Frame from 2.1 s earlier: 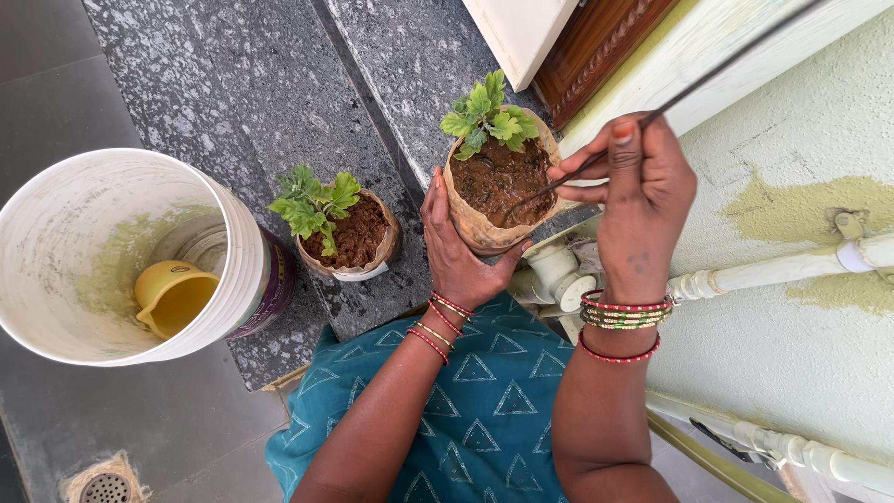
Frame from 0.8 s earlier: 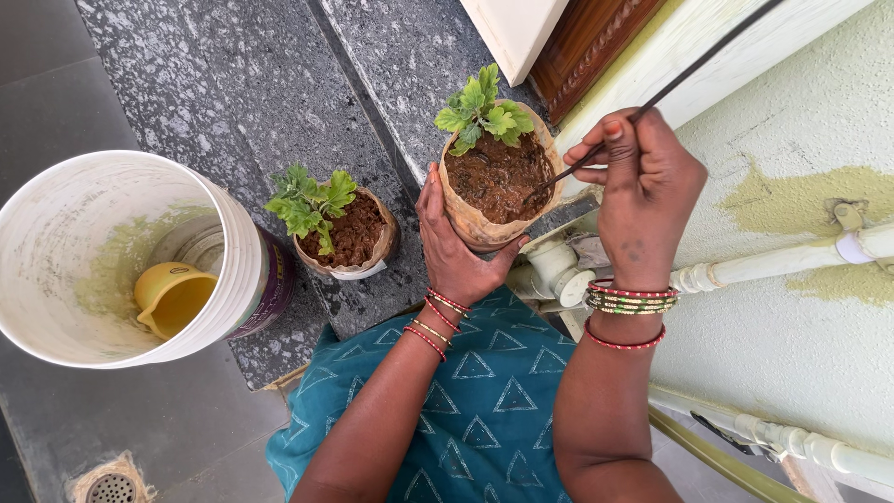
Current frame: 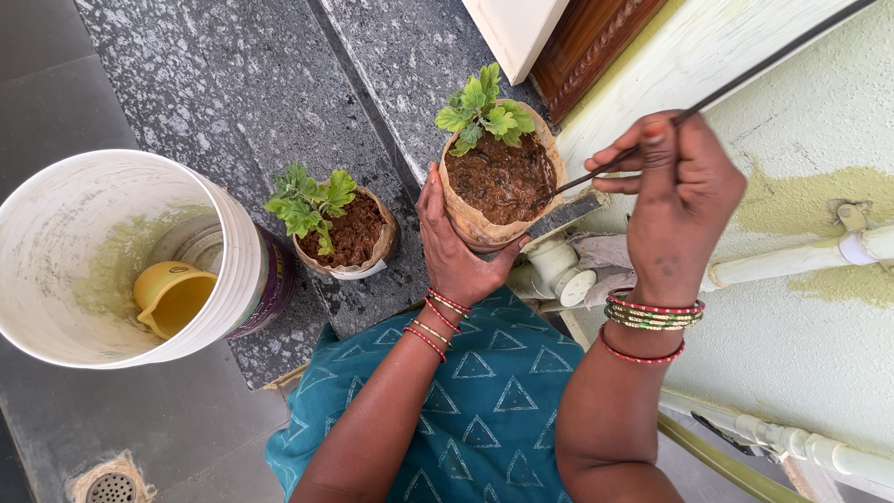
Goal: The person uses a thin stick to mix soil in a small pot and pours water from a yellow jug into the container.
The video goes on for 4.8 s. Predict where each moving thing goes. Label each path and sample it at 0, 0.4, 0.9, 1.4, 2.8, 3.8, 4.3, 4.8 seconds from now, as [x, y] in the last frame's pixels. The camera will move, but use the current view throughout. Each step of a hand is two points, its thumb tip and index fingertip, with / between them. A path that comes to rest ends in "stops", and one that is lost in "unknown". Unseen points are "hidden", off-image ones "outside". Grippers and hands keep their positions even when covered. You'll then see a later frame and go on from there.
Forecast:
right hand: [656, 120]/[628, 136] [643, 106]/[622, 114] [646, 104]/[621, 122] [579, 139]/[572, 142] [606, 116]/[593, 124] [595, 130]/[581, 134] [609, 123]/[598, 127] [620, 109]/[608, 111]

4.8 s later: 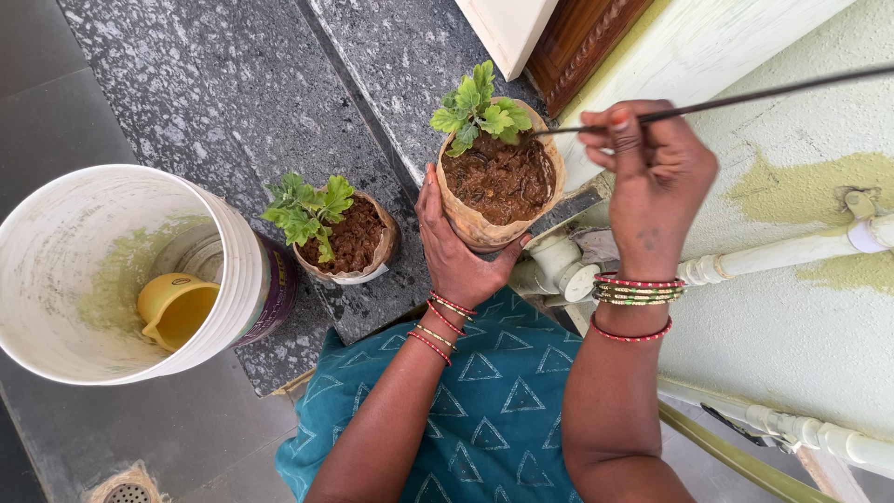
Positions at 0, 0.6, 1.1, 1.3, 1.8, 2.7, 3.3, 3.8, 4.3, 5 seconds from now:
right hand: [618, 104]/[605, 106] [608, 113]/[595, 118] [599, 105]/[588, 107] [630, 107]/[614, 111] [610, 109]/[601, 115] [631, 117]/[622, 115] [589, 122]/[585, 126] [611, 119]/[604, 118] [594, 115]/[586, 116] [555, 113]/[544, 113]

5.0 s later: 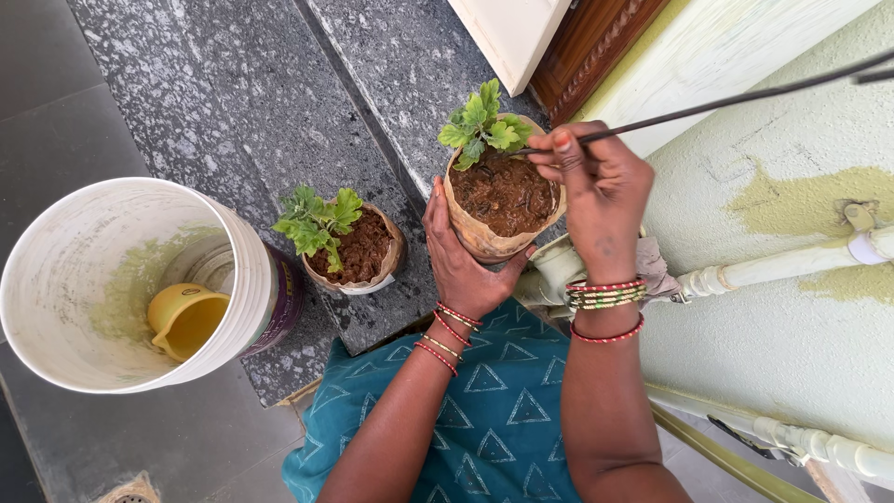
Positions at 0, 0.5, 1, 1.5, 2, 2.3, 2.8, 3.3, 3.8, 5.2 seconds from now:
right hand: [558, 131]/[547, 130] [550, 153]/[546, 149] [583, 139]/[576, 139] [565, 145]/[558, 141] [528, 142]/[522, 142] [570, 138]/[558, 142] [531, 149]/[524, 147] [542, 138]/[530, 143] [528, 143]/[518, 150] [505, 157]/[516, 171]

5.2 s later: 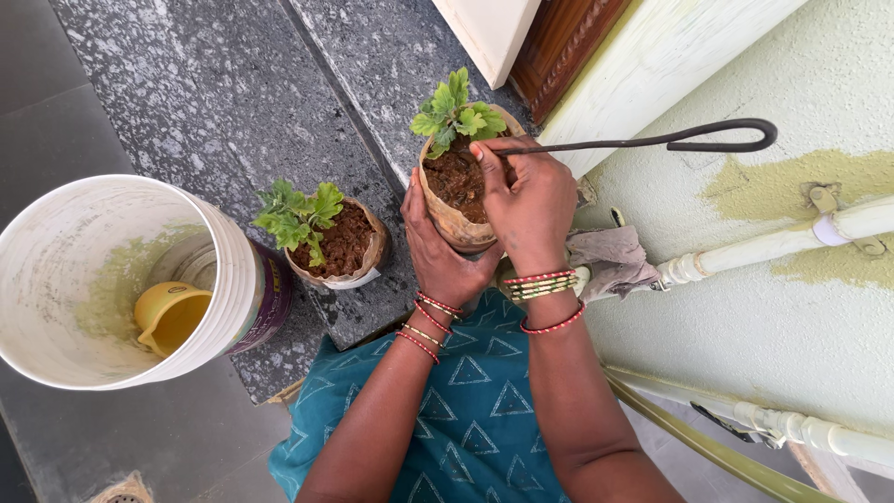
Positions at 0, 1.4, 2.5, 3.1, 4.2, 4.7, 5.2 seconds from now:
left hand: [510, 237]/[416, 179] [514, 240]/[418, 179] [510, 241]/[415, 163] [479, 238]/[417, 144] [488, 228]/[410, 150] [490, 231]/[411, 152] [487, 241]/[410, 167]
right hand: [477, 148]/[489, 162] [508, 141]/[500, 143] [530, 140]/[519, 141] [545, 135]/[530, 143] [522, 135]/[512, 135] [498, 141]/[489, 148] [509, 153]/[502, 159]

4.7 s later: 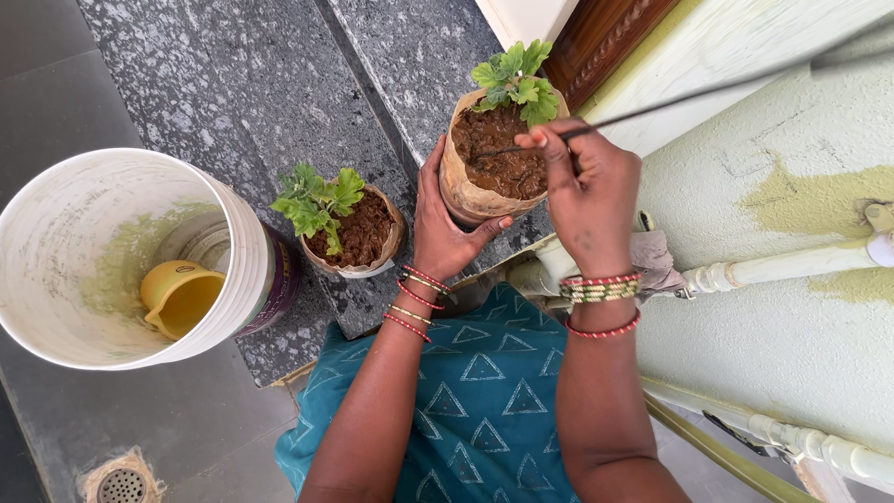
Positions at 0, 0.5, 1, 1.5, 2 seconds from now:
left hand: [517, 223]/[439, 136] [513, 233]/[436, 151] [481, 237]/[428, 168] [431, 215]/[425, 169] [439, 203]/[433, 163]
right hand: [539, 129]/[528, 136] [550, 142]/[541, 148] [588, 172]/[571, 175] [559, 166]/[543, 166] [545, 166]/[534, 165]

